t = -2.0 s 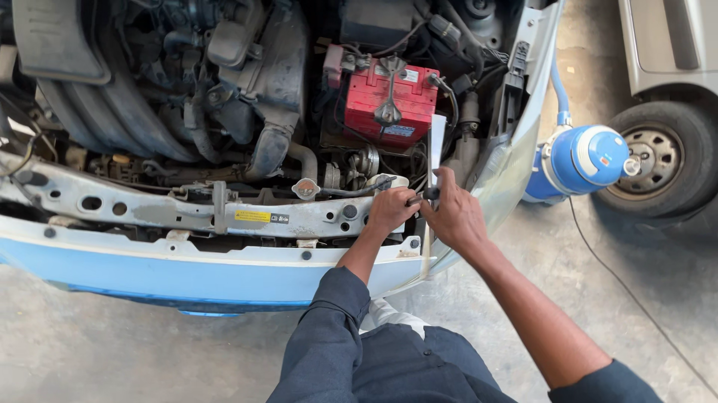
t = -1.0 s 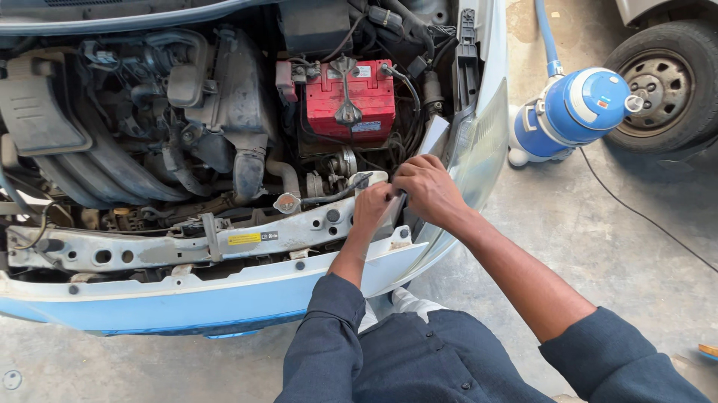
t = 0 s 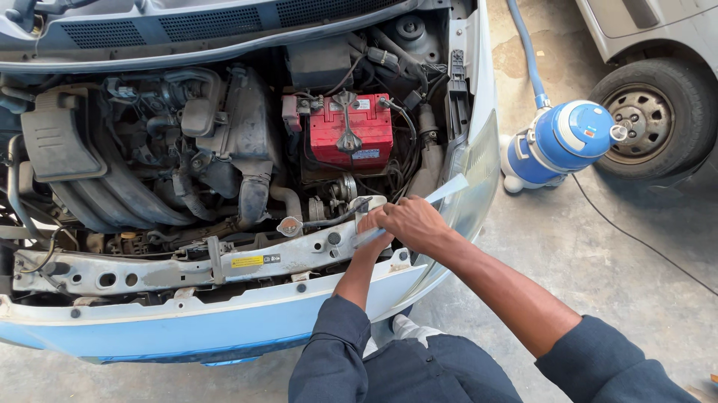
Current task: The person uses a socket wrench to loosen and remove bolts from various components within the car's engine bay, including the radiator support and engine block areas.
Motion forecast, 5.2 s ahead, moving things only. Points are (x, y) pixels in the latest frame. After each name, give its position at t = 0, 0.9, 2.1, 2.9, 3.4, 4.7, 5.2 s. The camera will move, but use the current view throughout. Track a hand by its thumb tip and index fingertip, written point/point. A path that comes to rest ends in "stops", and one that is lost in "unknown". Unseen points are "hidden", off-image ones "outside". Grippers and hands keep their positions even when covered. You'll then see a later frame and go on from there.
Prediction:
chrome T-handle socket wrench: (401, 215) (397, 215) (382, 226) (384, 221) (386, 223) (383, 240) (391, 211)
left hand: (399, 221)/(391, 218) (391, 221)/(387, 222) (389, 234)/(376, 233) (384, 231)/(380, 232) (388, 230)/(383, 232) (392, 236)/(387, 228) (399, 224)/(393, 224)
right hand: (396, 226)/(388, 220) (398, 221)/(392, 197) (380, 224)/(413, 191) (395, 225)/(383, 219) (401, 238)/(385, 204) (387, 243)/(378, 234) (398, 215)/(385, 208)

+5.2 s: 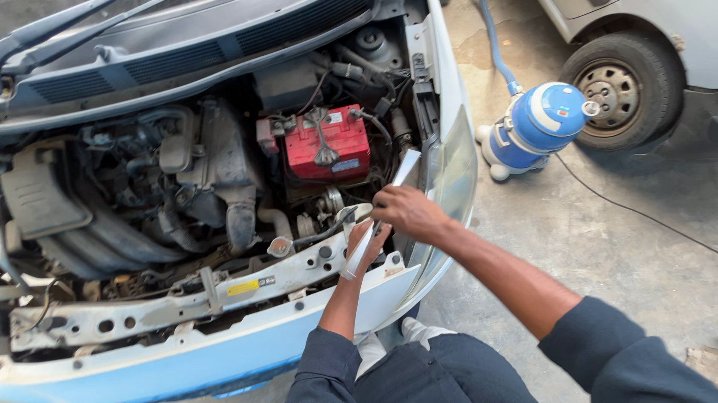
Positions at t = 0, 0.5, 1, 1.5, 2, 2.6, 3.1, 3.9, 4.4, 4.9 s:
chrome T-handle socket wrench: (380, 215) (377, 225) (380, 226) (390, 223) (395, 236) (399, 226) (401, 223) (397, 223) (390, 235) (389, 230)
left hand: (390, 226)/(384, 226) (384, 239)/(382, 232) (399, 232)/(395, 226) (393, 230)/(391, 229) (404, 236)/(396, 237) (400, 234)/(394, 235) (403, 233)/(400, 232) (400, 235)/(397, 230) stops
right hand: (387, 218)/(374, 213) (380, 230)/(375, 224) (382, 237)/(369, 226) (389, 238)/(392, 224) (382, 247)/(394, 223) (395, 231)/(405, 224) (385, 220)/(407, 204) (394, 223)/(393, 200) (396, 237)/(382, 235) (387, 234)/(409, 206)

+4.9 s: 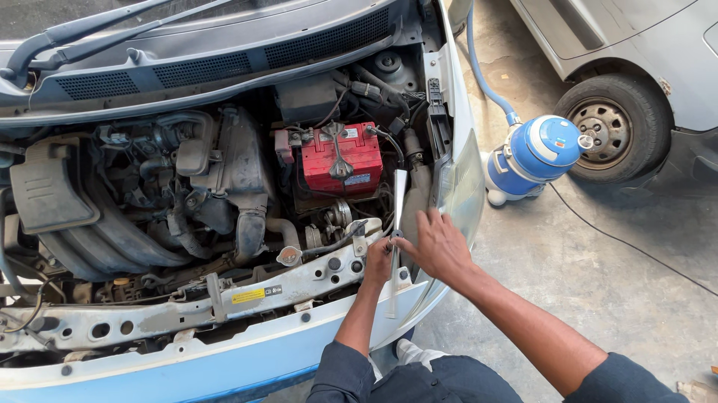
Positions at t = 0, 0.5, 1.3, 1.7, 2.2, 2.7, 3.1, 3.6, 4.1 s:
chrome T-handle socket wrench: (395, 241) (396, 247) (400, 255) (396, 240) (390, 237) (404, 250) (415, 263) (384, 315) outside
left hand: (400, 247)/(401, 244) (403, 253)/(397, 242) (401, 253)/(402, 250) (397, 243)/(398, 244) (398, 240)/(396, 236) (405, 249)/(405, 244) (413, 258)/(412, 253) (382, 329)/(378, 321) outside
right hand: (397, 243)/(419, 217) (412, 252)/(389, 239) (401, 265)/(403, 243) (407, 252)/(385, 245) (382, 239)/(419, 253) (411, 257)/(386, 243) (419, 268)/(409, 268) (367, 342)/(378, 327) outside

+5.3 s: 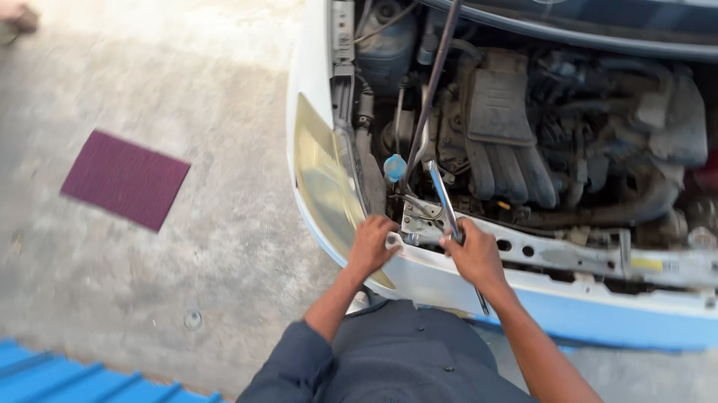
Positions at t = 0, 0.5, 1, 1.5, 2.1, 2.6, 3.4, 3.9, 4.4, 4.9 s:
chrome T-handle socket wrench: (458, 234) (456, 224) (423, 223) (415, 228) (426, 218) (423, 221) (424, 223) (421, 225) (418, 234) (417, 233)
left hand: (398, 246)/(396, 228) (394, 231)/(398, 222) (431, 233)/(429, 226) (426, 232)/(430, 223) (426, 226)/(428, 215) (429, 225)/(420, 224) (424, 231)/(426, 226) (424, 229)/(428, 224) (423, 234)/(426, 227) (421, 238)/(426, 231)
right hand: (440, 241)/(448, 234) (440, 226)/(451, 222) (412, 229)/(421, 217) (404, 225)/(406, 202) (412, 217)/(435, 196) (413, 215)/(441, 199) (415, 227)/(421, 192) (406, 223)/(428, 214) (421, 240)/(410, 223) (404, 240)/(418, 223)

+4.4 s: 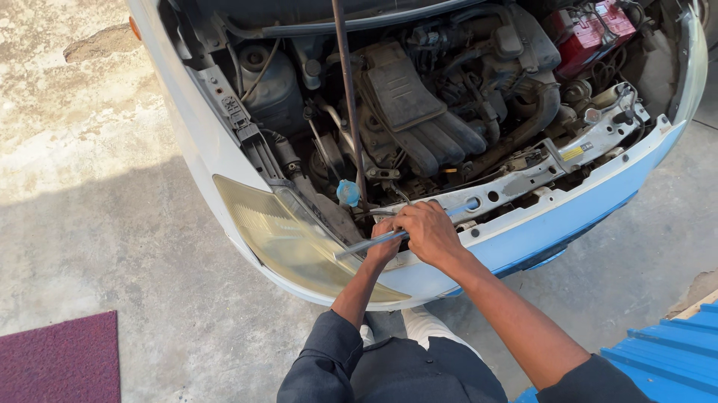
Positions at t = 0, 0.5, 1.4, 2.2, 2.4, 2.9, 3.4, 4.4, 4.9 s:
chrome T-handle socket wrench: (404, 232) (403, 231) (403, 226) (409, 238) (404, 233) (405, 231) (405, 240) (409, 238) (405, 211)
left hand: (403, 229)/(402, 221) (403, 233)/(404, 225) (401, 233)/(404, 221) (403, 238)/(408, 227) (403, 235)/(405, 226) (403, 232)/(404, 222) (405, 233)/(404, 229) (408, 236)/(404, 231) (384, 231)/(376, 212)
right hand: (416, 236)/(398, 227) (403, 245)/(406, 223) (402, 245)/(408, 221) (402, 249)/(412, 230) (404, 247)/(410, 231) (408, 232)/(416, 202) (414, 250)/(398, 231) (407, 246)/(409, 238) (402, 222)/(406, 211)

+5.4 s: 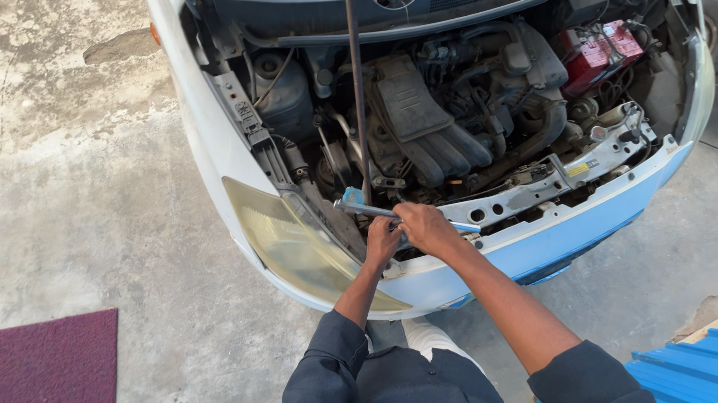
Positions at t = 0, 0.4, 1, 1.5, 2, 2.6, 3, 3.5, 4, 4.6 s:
chrome T-handle socket wrench: (404, 216) (399, 224) (411, 222) (405, 226) (413, 229) (408, 232) (404, 238) (409, 234) (412, 232) (403, 235)
right hand: (402, 227)/(400, 216) (402, 226)/(386, 207) (399, 226)/(409, 209) (409, 226)/(392, 213) (403, 222)/(423, 214) (403, 241)/(405, 229) (407, 243)/(397, 236) (414, 228)/(438, 242) (397, 231)/(406, 222) (404, 247)/(390, 217)

